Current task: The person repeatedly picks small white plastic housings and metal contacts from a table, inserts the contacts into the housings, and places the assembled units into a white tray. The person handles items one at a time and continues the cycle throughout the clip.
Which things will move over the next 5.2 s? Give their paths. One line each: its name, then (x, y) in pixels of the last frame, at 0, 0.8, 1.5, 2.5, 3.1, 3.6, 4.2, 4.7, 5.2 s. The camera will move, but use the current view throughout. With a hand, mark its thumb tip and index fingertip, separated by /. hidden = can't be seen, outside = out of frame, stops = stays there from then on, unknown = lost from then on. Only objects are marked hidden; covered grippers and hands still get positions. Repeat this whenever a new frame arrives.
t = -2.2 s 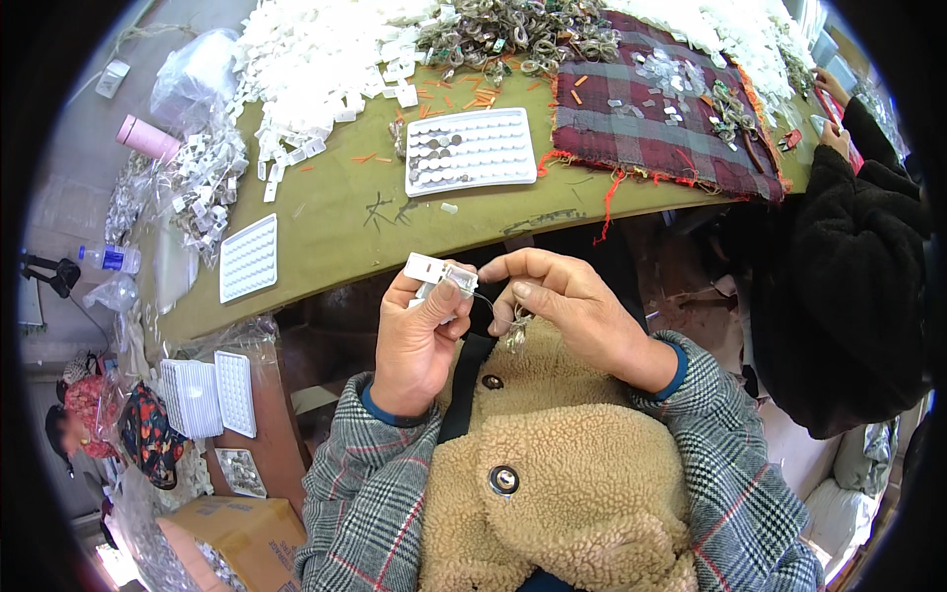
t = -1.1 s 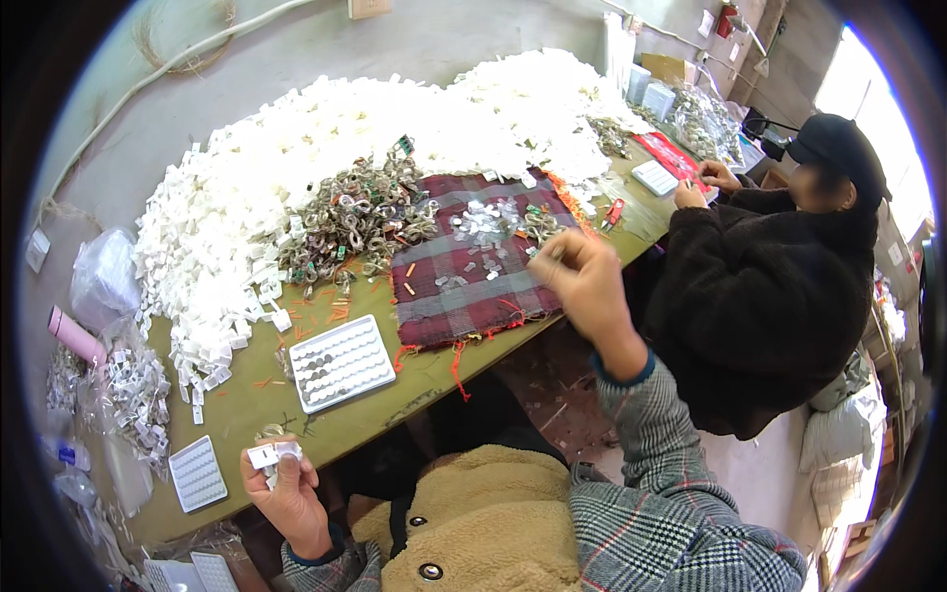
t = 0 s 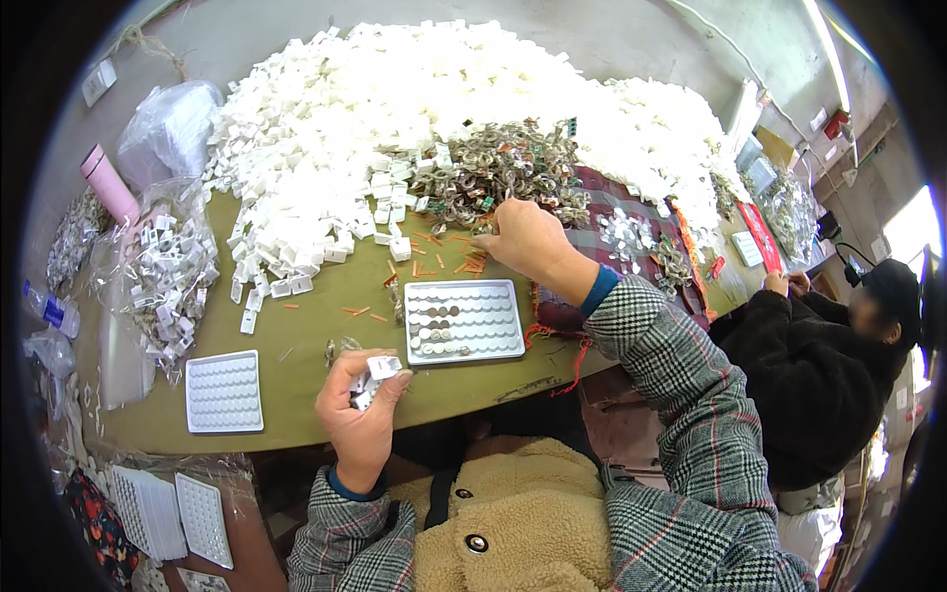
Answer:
white hinged plastic housing: (383, 367) (386, 354) (427, 426) (503, 430) (495, 433) (491, 438) (480, 441) (487, 459) (491, 463)
coiled wire with green circuit board: (394, 293) (387, 297) (458, 424) (529, 419) (558, 445) (524, 454) (527, 455) (532, 466) (534, 463)
left hand: (404, 374)/(387, 366) (405, 362)/(388, 361) (453, 443)/(448, 423) (512, 447)/(498, 437) (513, 447)/(507, 430) (512, 456)/(497, 438) (502, 455)/(486, 439) (511, 469)/(491, 452) (514, 472)/(495, 456)
right hand: (491, 240)/(506, 238) (382, 295)/(409, 274) (464, 425)/(455, 410) (525, 416)/(515, 408) (545, 420)/(547, 414) (522, 457)/(519, 449) (527, 445)/(507, 420) (525, 465)/(525, 456) (517, 461)/(519, 459)

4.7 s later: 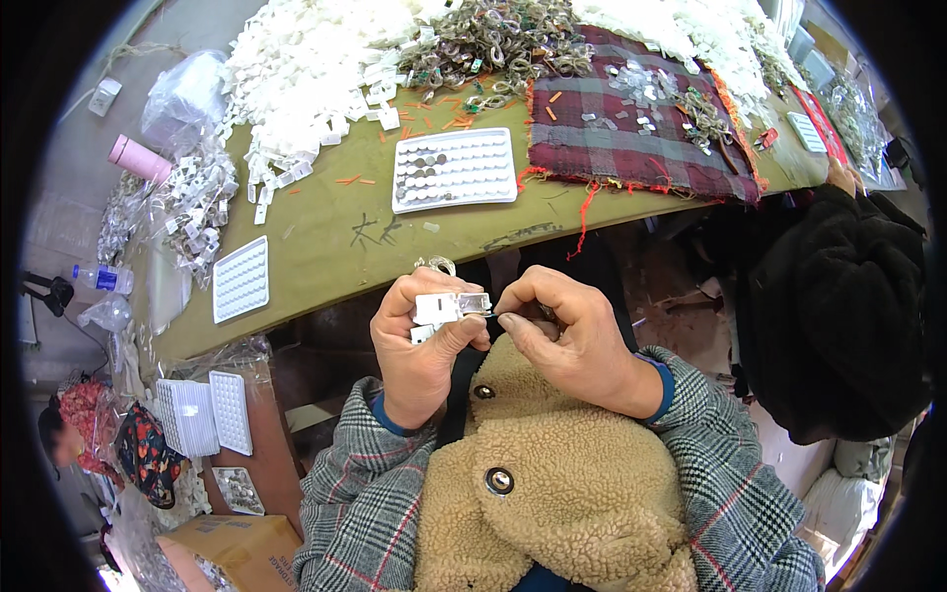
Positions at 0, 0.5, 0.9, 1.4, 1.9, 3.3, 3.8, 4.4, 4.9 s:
white hinged plastic housing: (451, 306) (458, 312) (469, 287) (477, 275) (406, 245) (395, 233) (409, 234) (440, 257) (399, 252)
coiled wire with green circuit board: (499, 314) (507, 313) (504, 305) (487, 306) (439, 262) (426, 241) (437, 242) (470, 291) (446, 268)
small silver button cells: hidden hidden hidden hidden hidden (460, 158) (438, 230) (451, 271) hidden
left hand: (481, 320)/(458, 299) (485, 325)/(466, 305) (453, 288)/(480, 286) (479, 301)/(483, 295) (393, 257)/(415, 243) (382, 247)/(402, 233) (397, 250)/(409, 239) (424, 273)/(441, 264) (400, 259)/(415, 248)
right hand: (510, 323)/(508, 310) (502, 319)/(507, 318) (509, 309)/(511, 302) (489, 296)/(498, 284) (467, 177)/(464, 164) (474, 158)/(464, 154) (451, 227)/(446, 213) (467, 258)/(440, 229) (465, 178)/(449, 164)

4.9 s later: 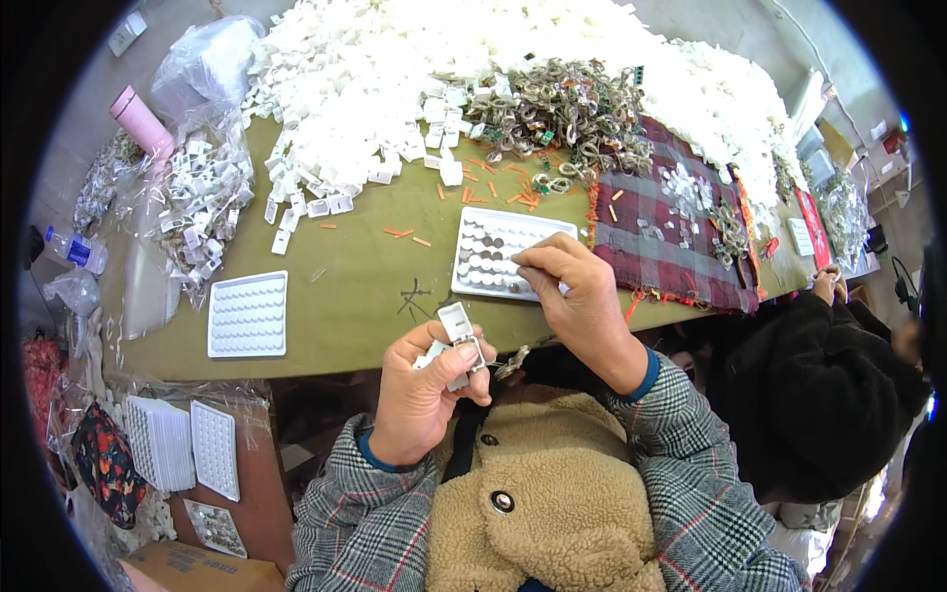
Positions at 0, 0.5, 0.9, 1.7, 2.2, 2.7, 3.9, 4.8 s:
white hinged plastic housing: (462, 336) (463, 319) (469, 309) (487, 344) (521, 369) (524, 391) (537, 383) (524, 388)
coiled wire with green circuit board: (511, 363) (509, 345) (491, 328) (521, 381) (540, 413) hidden (561, 384) hidden
left hand: (465, 346)/(476, 333) (466, 333)/(476, 317) (459, 322)/(471, 312) (473, 356)/(480, 347) (516, 392)/(521, 384) (501, 375)/(522, 367) (520, 367)/(536, 361) (505, 380)/(522, 366)
right hand: (533, 268)/(522, 251) (522, 277)/(510, 264) (537, 276)/(533, 265) (488, 411)/(495, 362) (519, 369)/(514, 365) (538, 412)/(552, 397) (639, 228)/(638, 224) (538, 390)/(544, 380)

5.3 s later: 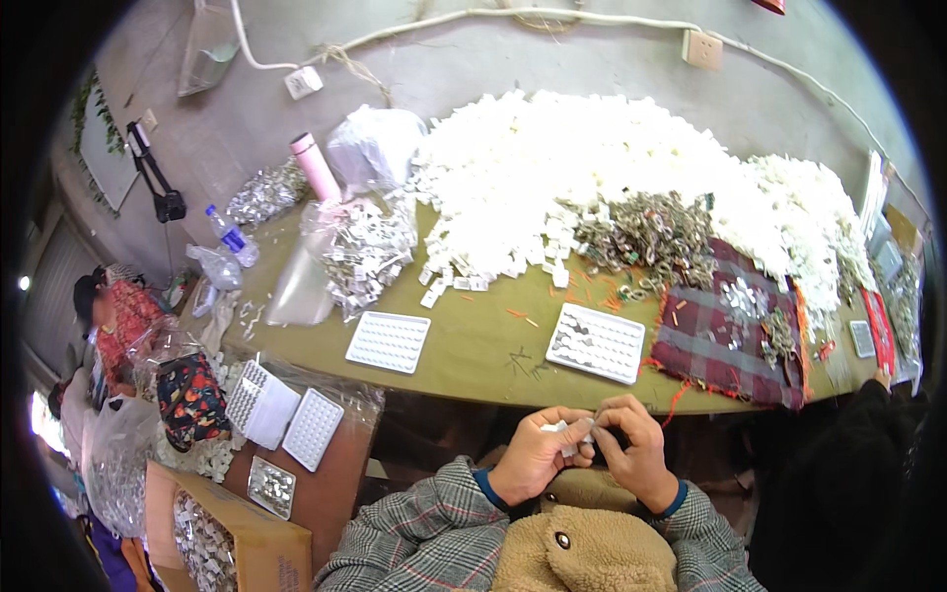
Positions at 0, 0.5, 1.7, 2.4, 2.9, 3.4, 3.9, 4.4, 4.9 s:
white hinged plastic housing: (583, 432) (357, 165) hidden hidden hidden hidden hidden hidden hidden
white hinged plastic housing: hidden hidden (601, 357) (614, 380) (602, 398) (592, 426) (573, 408) (578, 392) (599, 432)
white hinged plastic housing: hidden hidden (581, 364) (565, 364) (518, 302) stops
coiled wire with green circuit board: hidden hidden hidden (632, 293) (632, 293) (632, 293) (626, 292) (623, 366) (641, 428)
left hand: (580, 421)/(590, 418) (374, 174)/(367, 169) (587, 367)/(601, 341) (566, 370)/(571, 357) (587, 396)/(597, 396) (587, 432)/(598, 427) (568, 417)/(575, 411) (578, 405)/(584, 386) (599, 451)/(607, 433)
right hand: (598, 430)/(602, 423) (621, 417)/(623, 408) (600, 369)/(596, 353) (615, 386)/(604, 372) (594, 413)/(591, 385) (604, 415)/(604, 408) (625, 300)/(632, 291) (633, 358)/(626, 354) (648, 413)/(648, 411)

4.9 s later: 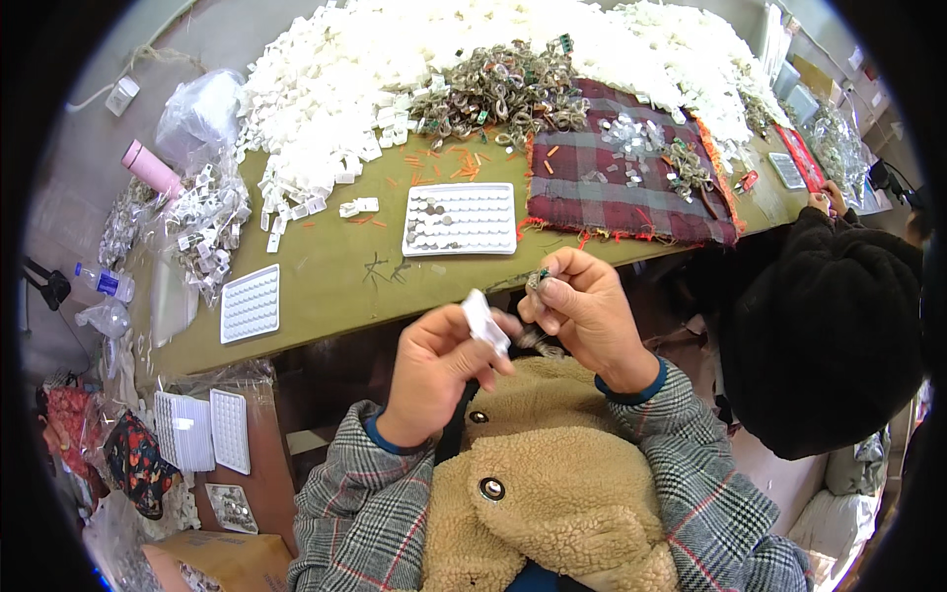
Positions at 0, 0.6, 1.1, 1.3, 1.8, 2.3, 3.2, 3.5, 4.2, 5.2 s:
white hinged plastic housing: (485, 323) (477, 306) (451, 313) (452, 320) (464, 335) (468, 329) (456, 307) (446, 301) (421, 279) (457, 289)
coiled wire with green circuit board: (537, 303) (490, 324) (486, 322) (485, 327) (496, 338) (499, 335) (485, 333) (493, 311) hidden (471, 324)
small silver button cells: hidden hidden hidden hidden hidden hidden hidden hidden (470, 221) (458, 298)
left hand: (492, 346)/(499, 321) (466, 320)/(482, 301) (464, 325)/(461, 305) (469, 331)/(459, 316) (482, 345)/(473, 326) (486, 341)/(474, 323) (438, 312)/(472, 301) (438, 308)/(458, 293) (416, 294)/(429, 274) (448, 315)/(463, 293)
right hand: (539, 283)/(540, 281) (501, 333)/(496, 309) (497, 334)/(493, 316) (497, 339)/(501, 326) (502, 346)/(508, 337) (506, 337)/(512, 328) (491, 338)/(492, 334) (503, 294)/(502, 287) (474, 227)/(473, 218) (473, 312)/(464, 291)

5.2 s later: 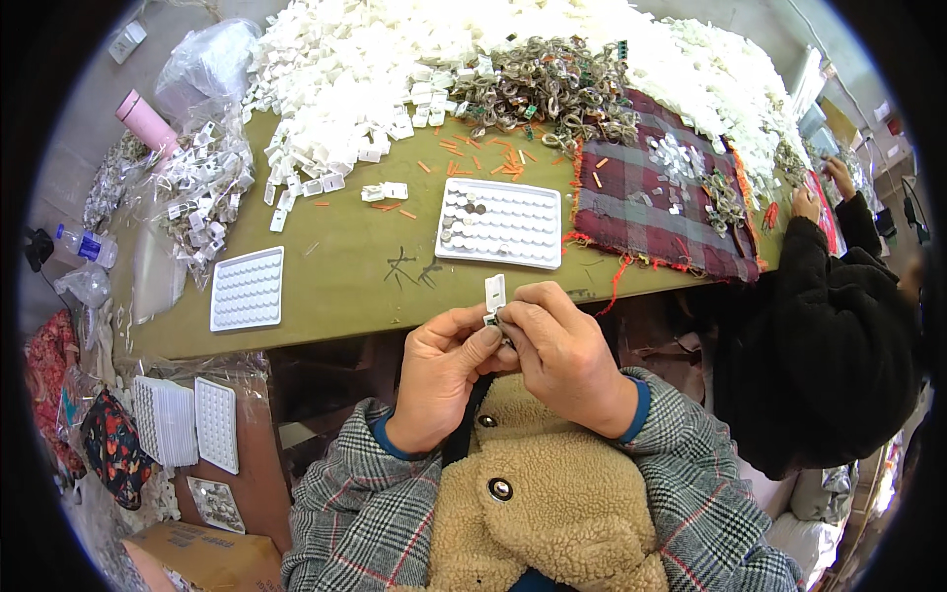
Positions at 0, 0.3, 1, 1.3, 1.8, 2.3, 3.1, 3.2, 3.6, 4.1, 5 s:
white hinged plastic housing: (496, 302) (500, 312) (494, 310) (497, 310) (461, 305) (445, 305) (503, 317) (504, 322) (487, 323) (504, 342) (539, 340)
coiled wire with green circuit board: (507, 342) (518, 353) (510, 354) (515, 358) (493, 323) (487, 327) (523, 358) (520, 360) (520, 370) (520, 382) hidden
small silver button cells: (500, 315) (506, 331) (497, 328) (485, 325) (466, 319) hidden hidden hidden hidden hidden hidden
left hand: (484, 330)/(500, 307) (480, 335)/(502, 314) (476, 334)/(496, 314) (479, 337)/(501, 319) (461, 321)/(471, 304) (450, 314)/(457, 299) (484, 332)/(507, 318) (484, 337)/(505, 326) (472, 336)/(495, 328) (499, 359)/(513, 355) (522, 325)/(541, 325)
right hand: (513, 331)/(510, 310) (522, 338)/(520, 321) (521, 334)/(506, 313) (511, 336)/(503, 310) (517, 260)/(514, 240) (616, 220)/(618, 212) (527, 336)/(528, 324) (520, 340)/(522, 330) (496, 374)/(491, 341) (498, 343)/(503, 334) (640, 240)/(642, 233)

